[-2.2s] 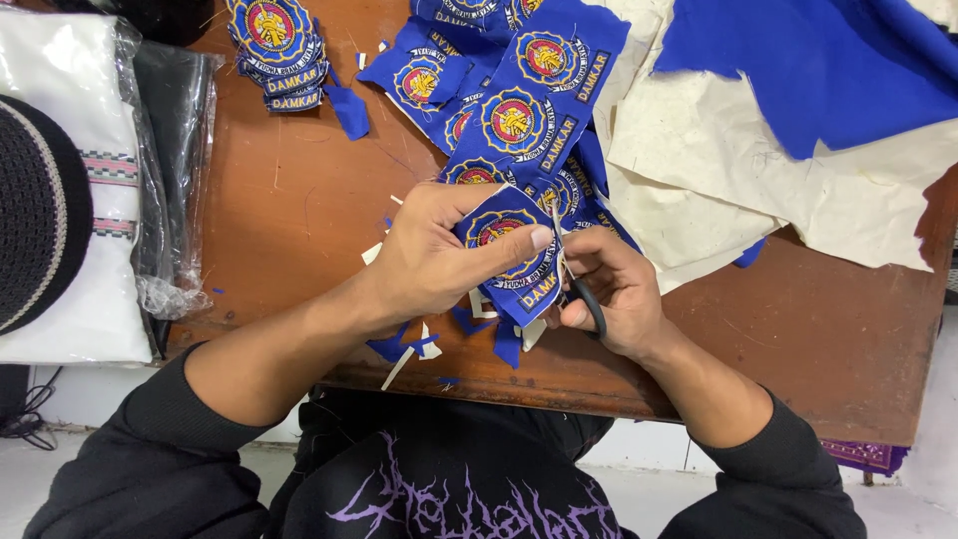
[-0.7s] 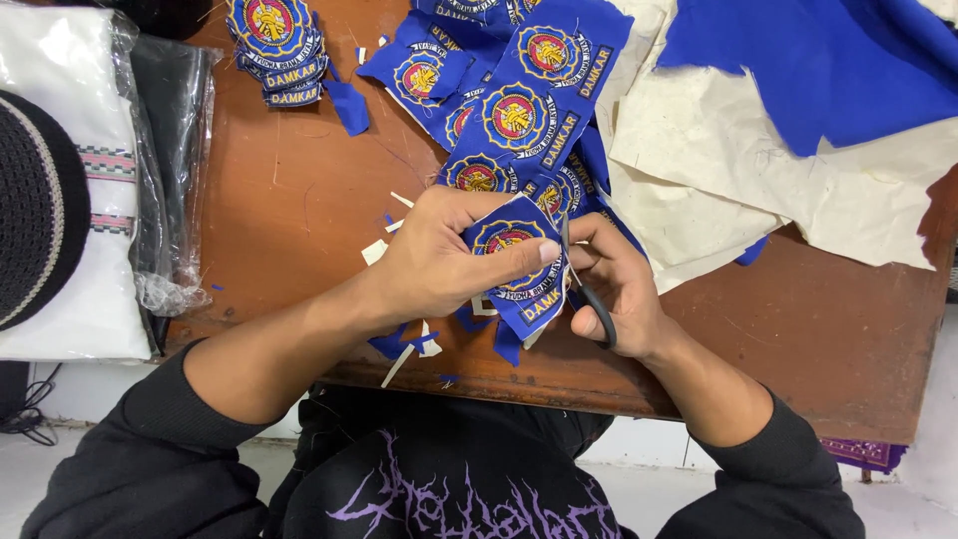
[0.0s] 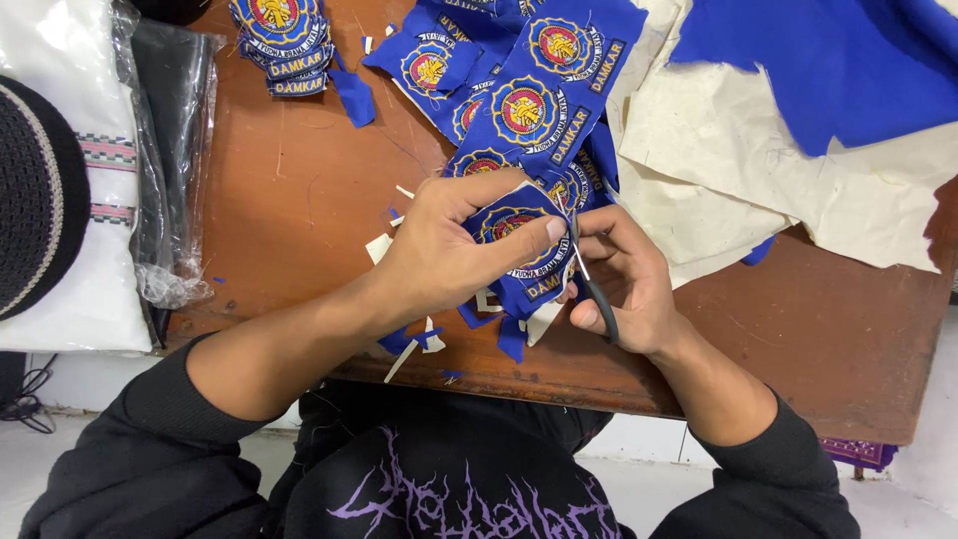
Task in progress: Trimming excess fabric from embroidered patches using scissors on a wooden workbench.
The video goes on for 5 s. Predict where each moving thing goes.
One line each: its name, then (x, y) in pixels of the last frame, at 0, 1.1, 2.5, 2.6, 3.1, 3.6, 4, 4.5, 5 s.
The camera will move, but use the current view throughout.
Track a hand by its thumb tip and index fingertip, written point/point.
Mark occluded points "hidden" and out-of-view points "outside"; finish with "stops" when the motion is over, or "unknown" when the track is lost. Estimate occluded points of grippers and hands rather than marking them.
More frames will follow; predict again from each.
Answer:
blue embroidered DAMKAR patch: (522, 246) (523, 249) (542, 194) (545, 191) (548, 216) (536, 207) (535, 220) (528, 215) (524, 218)
black-handled scissors: (581, 269) (576, 271) (653, 206) (656, 196) (649, 202) (594, 221) (579, 266) (584, 258) (577, 251)
left hand: (553, 220)/(563, 215) (538, 202)/(545, 199) (561, 206)/(560, 165) (562, 203)/(556, 160) (559, 232)/(559, 203) (558, 208)/(556, 179) (555, 216)/(557, 187) (540, 210)/(547, 184) (537, 216)/(541, 200)
right hand: (573, 321)/(562, 235) (553, 307)/(555, 237) (589, 226)/(619, 190) (594, 211)/(629, 183) (591, 222)/(622, 189) (543, 282)/(571, 208) (533, 316)/(548, 235) (567, 287)/(555, 239) (563, 293)/(552, 234)

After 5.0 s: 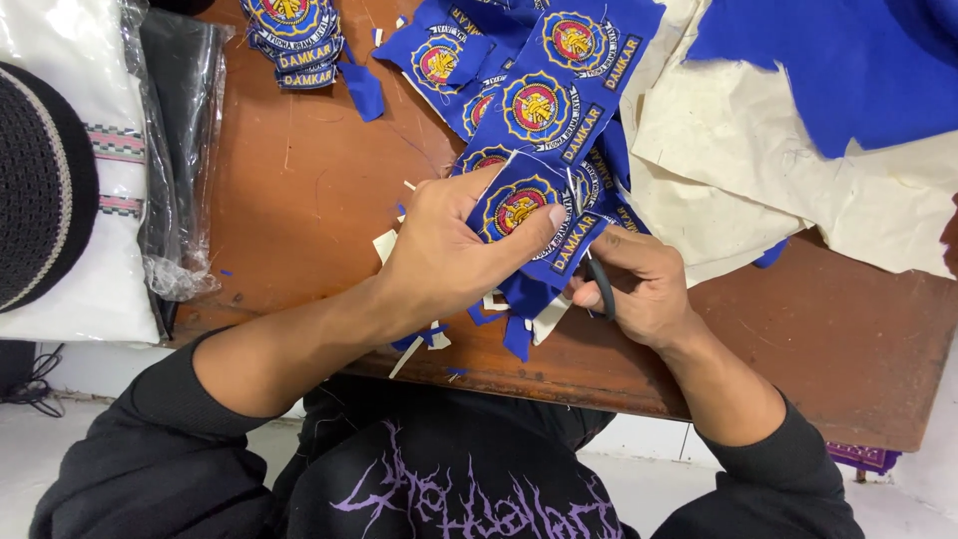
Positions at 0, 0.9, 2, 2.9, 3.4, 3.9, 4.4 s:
left hand: (548, 216)/(552, 199) (556, 200)/(518, 228) (554, 205)/(549, 214) (557, 207)/(553, 224) (555, 209)/(527, 243) (555, 208)/(539, 236) (556, 207)/(536, 236)
right hand: (572, 294)/(562, 233) (574, 299)/(555, 269) (579, 300)/(550, 286) (580, 294)/(557, 241) (575, 299)/(560, 273) (574, 298)/(550, 262) (577, 301)/(551, 266)

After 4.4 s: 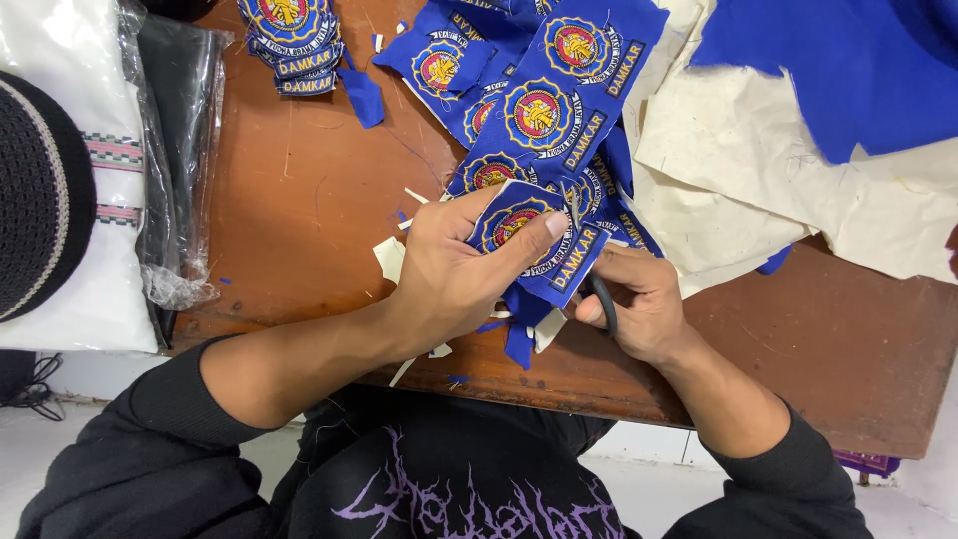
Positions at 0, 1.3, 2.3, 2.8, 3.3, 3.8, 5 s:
left hand: (560, 219)/(539, 249) (562, 225)/(515, 263) (563, 227)/(507, 261) (566, 238)/(532, 266) (569, 240)/(527, 269) (565, 231)/(535, 258) (562, 231)/(511, 268)
right hand: (580, 313)/(554, 275) (582, 314)/(566, 284) (586, 319)/(558, 268) (578, 305)/(558, 277) (598, 318)/(569, 291) (590, 322)/(580, 310) (585, 320)/(575, 311)

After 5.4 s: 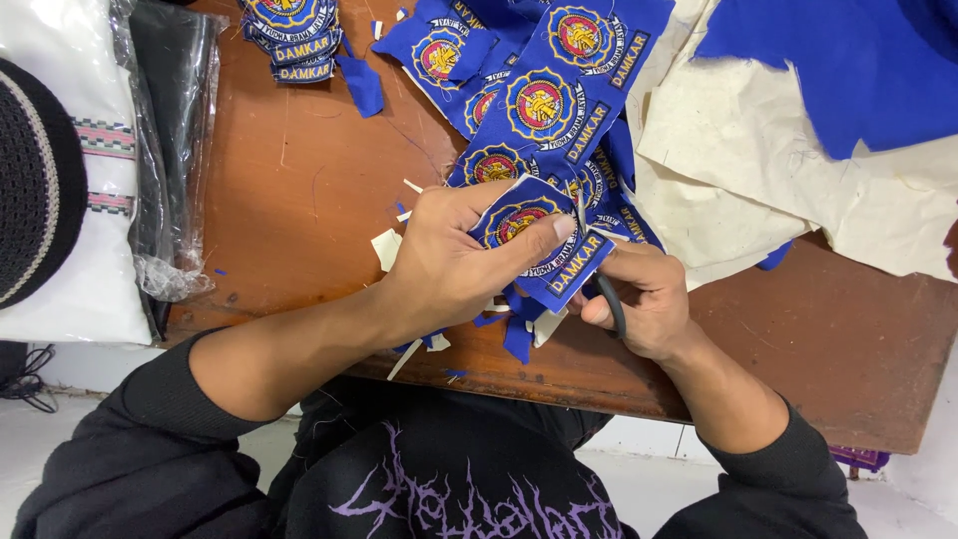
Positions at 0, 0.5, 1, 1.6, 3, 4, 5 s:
right hand: (585, 313)/(563, 289) (581, 301)/(564, 281) (590, 314)/(579, 305) (581, 310)/(592, 302) (579, 310)/(572, 290) (599, 316)/(562, 269) (582, 314)/(559, 271)

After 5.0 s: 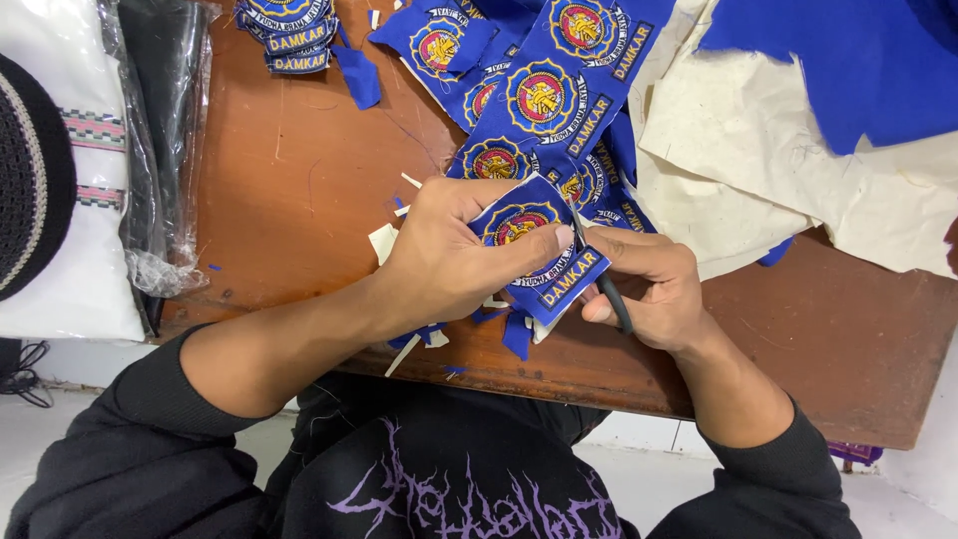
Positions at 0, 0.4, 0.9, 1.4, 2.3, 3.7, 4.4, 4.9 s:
blue embroidered DAMKAR patch: (536, 246) (535, 243) (537, 248) (546, 243) (569, 290) (616, 214) (632, 195) (610, 206)
black-handled scissors: (590, 258) (590, 255) (588, 252) (627, 190) (651, 190) (694, 158) (713, 147) (685, 160)
left hand: (560, 229)/(499, 254) (563, 229)/(514, 255) (568, 234)/(515, 262) (582, 233)/(584, 234) (571, 302)/(576, 288) (583, 214)/(571, 233) (578, 217)/(584, 215) (582, 213)/(570, 196)
right hand: (584, 311)/(560, 267) (580, 307)/(562, 269) (577, 300)/(568, 236) (615, 224)/(630, 185) (585, 272)/(590, 226) (634, 218)/(619, 236) (648, 207)/(630, 250) (624, 216)/(622, 252)

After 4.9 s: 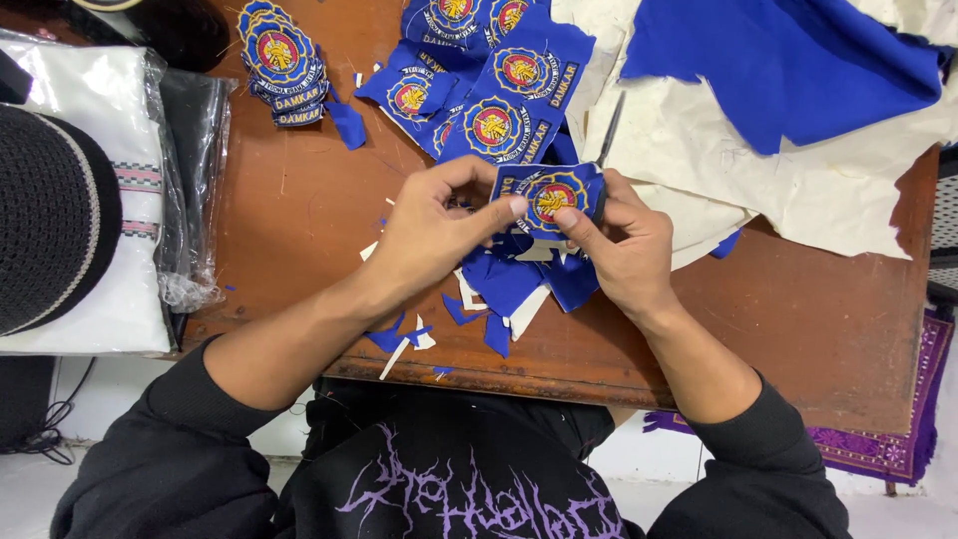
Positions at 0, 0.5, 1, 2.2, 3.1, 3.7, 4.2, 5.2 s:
blue embroidered DAMKAR patch: (548, 201) (544, 201) (539, 182) (538, 169) (546, 175) (505, 116) (540, 165) (551, 174)
black-handled scissors: (603, 159) (597, 161) (605, 164) (617, 172) (607, 188) (551, 236) (547, 240) (551, 245)
left hand: (522, 206)/(515, 195) (433, 118)/(460, 136) (518, 196)/(514, 202) (518, 194)/(509, 205) (512, 191)/(503, 180) (478, 157)/(463, 148) (508, 197)/(502, 174) (511, 205)/(493, 189)
right hand: (560, 208)/(568, 241) (552, 212)/(563, 245) (583, 201)/(570, 246) (584, 200)/(621, 161) (565, 219)/(609, 180) (546, 272)/(547, 226) (556, 279)/(538, 230) (554, 284)/(541, 229)

